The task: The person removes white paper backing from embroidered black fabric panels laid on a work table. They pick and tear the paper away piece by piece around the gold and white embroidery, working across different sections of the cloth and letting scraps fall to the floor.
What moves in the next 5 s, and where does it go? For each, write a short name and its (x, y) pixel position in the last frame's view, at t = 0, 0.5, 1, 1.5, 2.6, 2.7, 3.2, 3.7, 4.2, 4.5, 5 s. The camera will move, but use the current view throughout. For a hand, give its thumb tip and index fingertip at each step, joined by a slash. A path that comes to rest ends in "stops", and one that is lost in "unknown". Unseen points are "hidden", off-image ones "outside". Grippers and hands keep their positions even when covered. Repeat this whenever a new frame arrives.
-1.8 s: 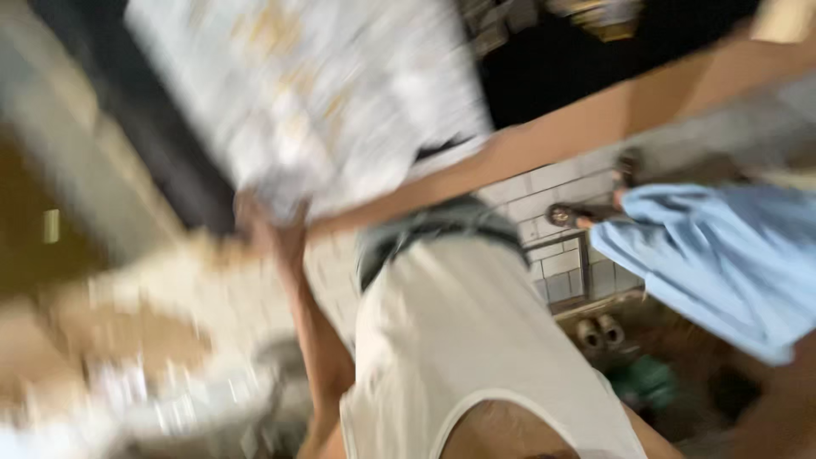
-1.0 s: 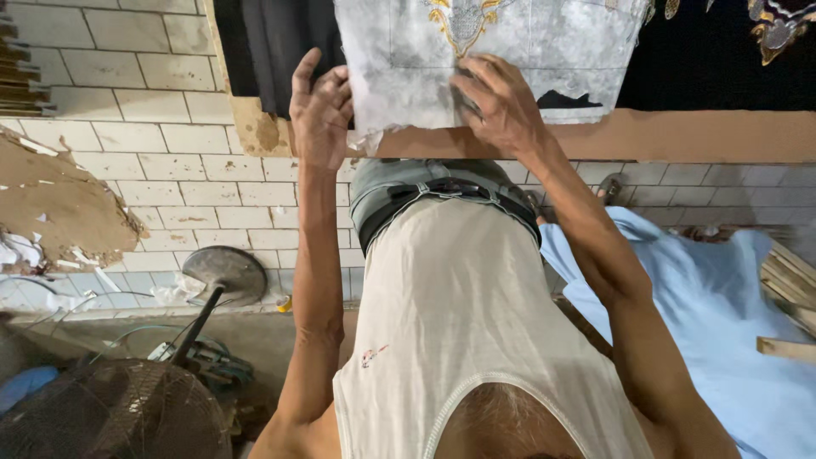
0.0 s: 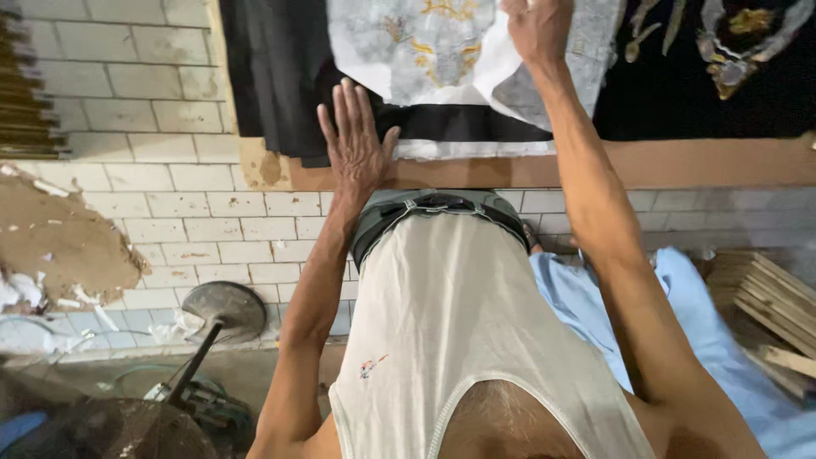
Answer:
black embroidered fabric panel with white paper backing: (459, 64) (486, 75) (484, 75) (457, 69) (436, 27) (435, 27) (436, 13) (443, 9) (440, 6) (429, 9) (465, 30)
long torn strip of white paper: (500, 66) (430, 76) (408, 60) (496, 88) (568, 107) (567, 102) (542, 87) (580, 97) (599, 89) (565, 136) (515, 170)
left hand: (399, 130)/(358, 88) (413, 118)/(400, 89) (419, 130)/(392, 74) (422, 140)/(395, 68) (464, 125)/(461, 61) (484, 127)/(490, 64) (516, 106)/(529, 49) (515, 111)/(527, 48) (516, 109)/(524, 50) (517, 107)/(521, 50) (521, 179)/(558, 120)
right hand: (464, 20)/(478, 14) (436, 141)/(439, 87) (426, 112)/(434, 109) (493, 82)/(496, 89) (601, 91)/(609, 71) (573, 97)/(587, 72) (559, 107)/(562, 106) (537, 120)/(578, 105) (580, 113)/(590, 109) (545, 168)/(543, 165) (505, 155)/(499, 144)

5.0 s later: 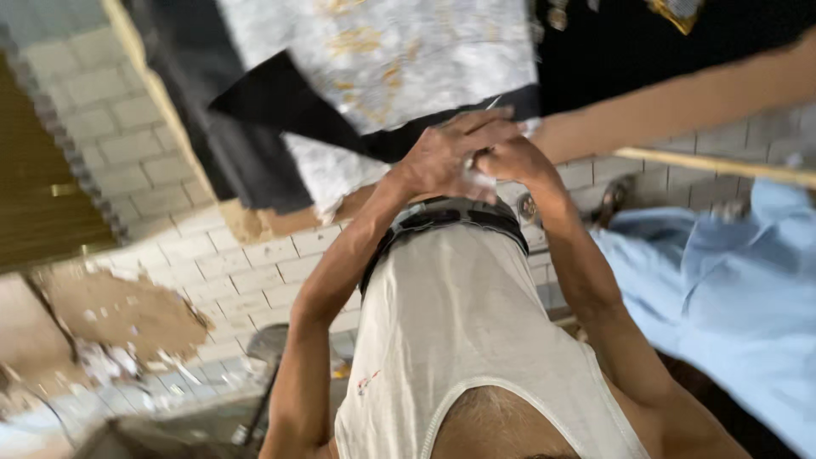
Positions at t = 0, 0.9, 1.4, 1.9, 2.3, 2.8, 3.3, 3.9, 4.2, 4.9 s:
black embroidered fabric panel with white paper backing: (383, 57) (389, 44) (381, 7) outside outside outside outside outside outside outside
crumpled wad of white paper scraps: hidden hidden hidden hidden hidden (308, 11) outside outside outside outside
left hand: (484, 180)/(499, 115) (329, 152)/(269, 139) (346, 141)/(302, 130) (365, 134)/(276, 117) (365, 137)/(282, 115) (346, 121)/(286, 97) (306, 62)/(267, 33) (281, 6)/outside (282, 5)/outside outside
right hand: (471, 158)/(464, 148) (364, 135)/(335, 107) (345, 121)/(313, 122) (343, 118)/(346, 109) (327, 88)/(329, 77) (331, 51)/outside outside outside outside outside

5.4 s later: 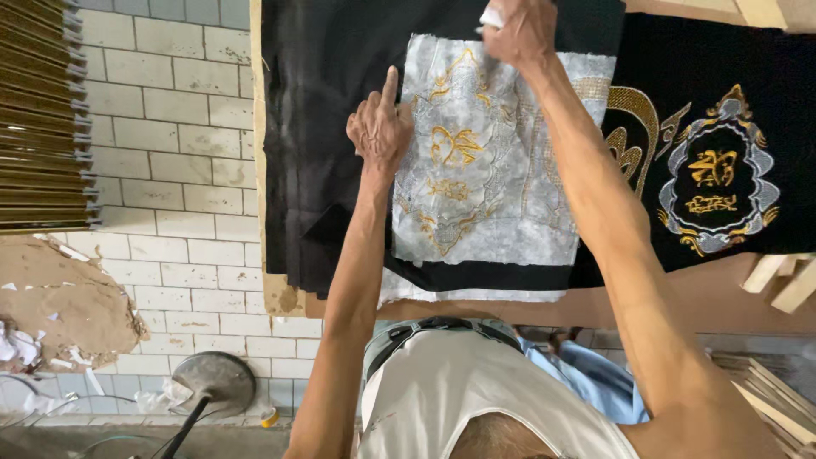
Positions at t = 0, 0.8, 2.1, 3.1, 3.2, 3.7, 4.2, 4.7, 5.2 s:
black embroidered fabric panel with white paper backing: (472, 159) (478, 165) (478, 167) (475, 172) (477, 171) (470, 175) (474, 172) (476, 174) (478, 178)
crumpled wad of white paper scraps: (492, 18) (488, 85) (371, 110) (394, 77) (394, 78) hidden hidden hidden hidden
torn piece of white paper: hidden hidden (494, 46) (533, 96) (532, 95) (514, 87) (548, 73) (597, 70) (617, 106)
left hand: (395, 102)/(392, 68) (401, 34)/(397, 11) (438, 74)/(439, 45) (470, 34)/(457, 27) (482, 50)/(459, 26) (496, 142)/(483, 80) (521, 119)/(506, 63) stops
right hand: (487, 9)/(484, 10) (482, 83)/(484, 82) (494, 51)/(494, 58) (576, 118)/(575, 117) (569, 105)/(569, 103) (505, 92)/(511, 108) (516, 82)/(557, 95) (608, 75)/(617, 43) (628, 65)/(634, 71)

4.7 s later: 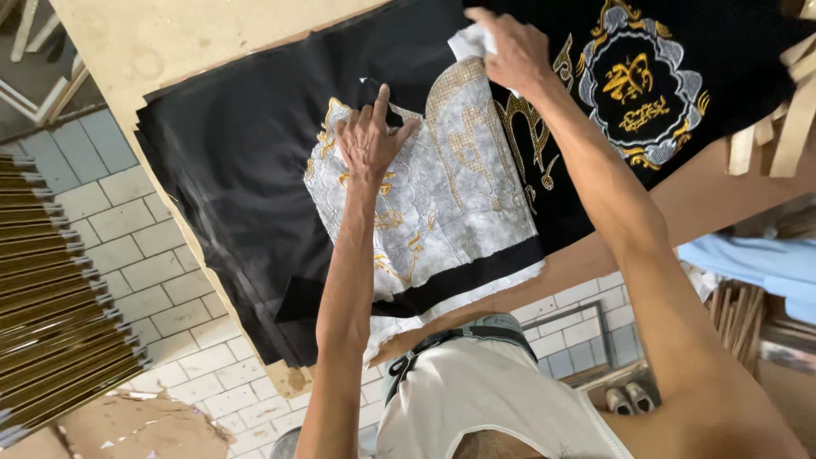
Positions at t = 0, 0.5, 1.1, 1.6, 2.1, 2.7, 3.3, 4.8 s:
black embroidered fabric panel with white paper backing: (414, 185) (416, 189) (407, 195) (407, 195) (427, 216) (423, 206) (425, 207) (422, 222)
crumpled wad of white paper scraps: hidden hidden (454, 189) (334, 278) (322, 337) (319, 331) (320, 309) (394, 298)
torn piece of white paper: (471, 43) (509, 64) hidden hidden hidden hidden hidden hidden
left hand: (421, 121)/(384, 80) (421, 121)/(383, 81) (490, 209)/(467, 172) (344, 271)/(332, 260) (372, 289)/(335, 273) (384, 305)/(339, 258) (363, 268)/(353, 245) (405, 290)/(393, 259)
right hand: (483, 43)/(473, 13) (498, 24)/(505, 26) (460, 163)/(446, 154) (413, 275)/(401, 247) (390, 287)/(374, 273) (363, 262)/(366, 249) (377, 253)/(382, 244) (420, 282)/(420, 262)

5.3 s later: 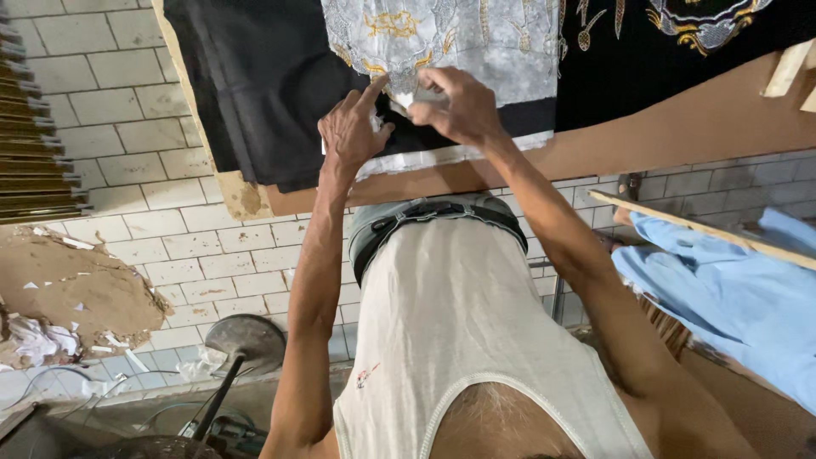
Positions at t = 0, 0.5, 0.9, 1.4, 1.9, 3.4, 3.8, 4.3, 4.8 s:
black embroidered fabric panel with white paper backing: (427, 51) (424, 49) (424, 50) (427, 56) (430, 51) (425, 46) (426, 43) (423, 37) (419, 31)
crumpled wad of white paper scraps: (376, 122) (376, 123) (393, 130) (379, 120) (378, 116) (378, 119) (378, 115) (393, 120) (390, 116)
ragged scrap of white paper: (407, 99) (476, 48) (442, 89) hidden hidden hidden (447, 84) (441, 63) (474, 48)
left hand: (390, 129)/(384, 75) (389, 133)/(385, 79) (414, 143)/(409, 86) (380, 124)/(367, 127) (379, 126)/(368, 122) (385, 126)/(368, 122) (387, 122)/(373, 117) (399, 120)/(390, 116) (397, 115)/(385, 115)
right hand: (416, 115)/(424, 88) (468, 67)/(461, 62) (458, 110)/(448, 99) (411, 124)/(429, 120) (447, 85)/(459, 97) (430, 88)/(442, 100) (436, 99)/(452, 72) (450, 56)/(450, 59) (462, 58)/(483, 29)

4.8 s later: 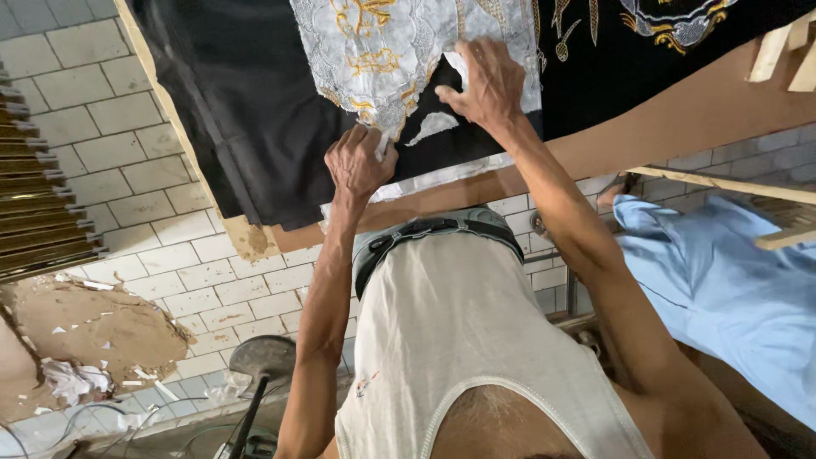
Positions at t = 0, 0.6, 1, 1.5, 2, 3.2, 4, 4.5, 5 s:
black embroidered fabric panel with white paper backing: (402, 64) (398, 56) (398, 56) (402, 65) (403, 72) (397, 70) (413, 63) (415, 47) (401, 47)
crumpled wad of white paper scraps: (383, 144) (412, 58) (412, 63) (411, 97) (386, 103) (448, 140) (480, 124) stops
ragged scrap of white paper: (456, 70) (502, 83) (526, 93) (488, 78) (615, 95) (468, 111) hidden hidden hidden
left hand: (389, 142)/(378, 144) (432, 61)/(403, 52) (429, 64)/(398, 56) (417, 102)/(399, 101) (397, 103)/(384, 102) (458, 164)/(449, 116) (477, 130)/(476, 123) (481, 137)/(474, 129) (491, 125)/(482, 123)
right hand: (446, 81)/(463, 52) (523, 54)/(531, 60) (556, 87)/(561, 92) (478, 98)/(509, 58) (634, 86)/(639, 75) (468, 118)/(462, 113) (531, 95)/(535, 96) (581, 27)/(576, 24) (529, 64)/(536, 55)

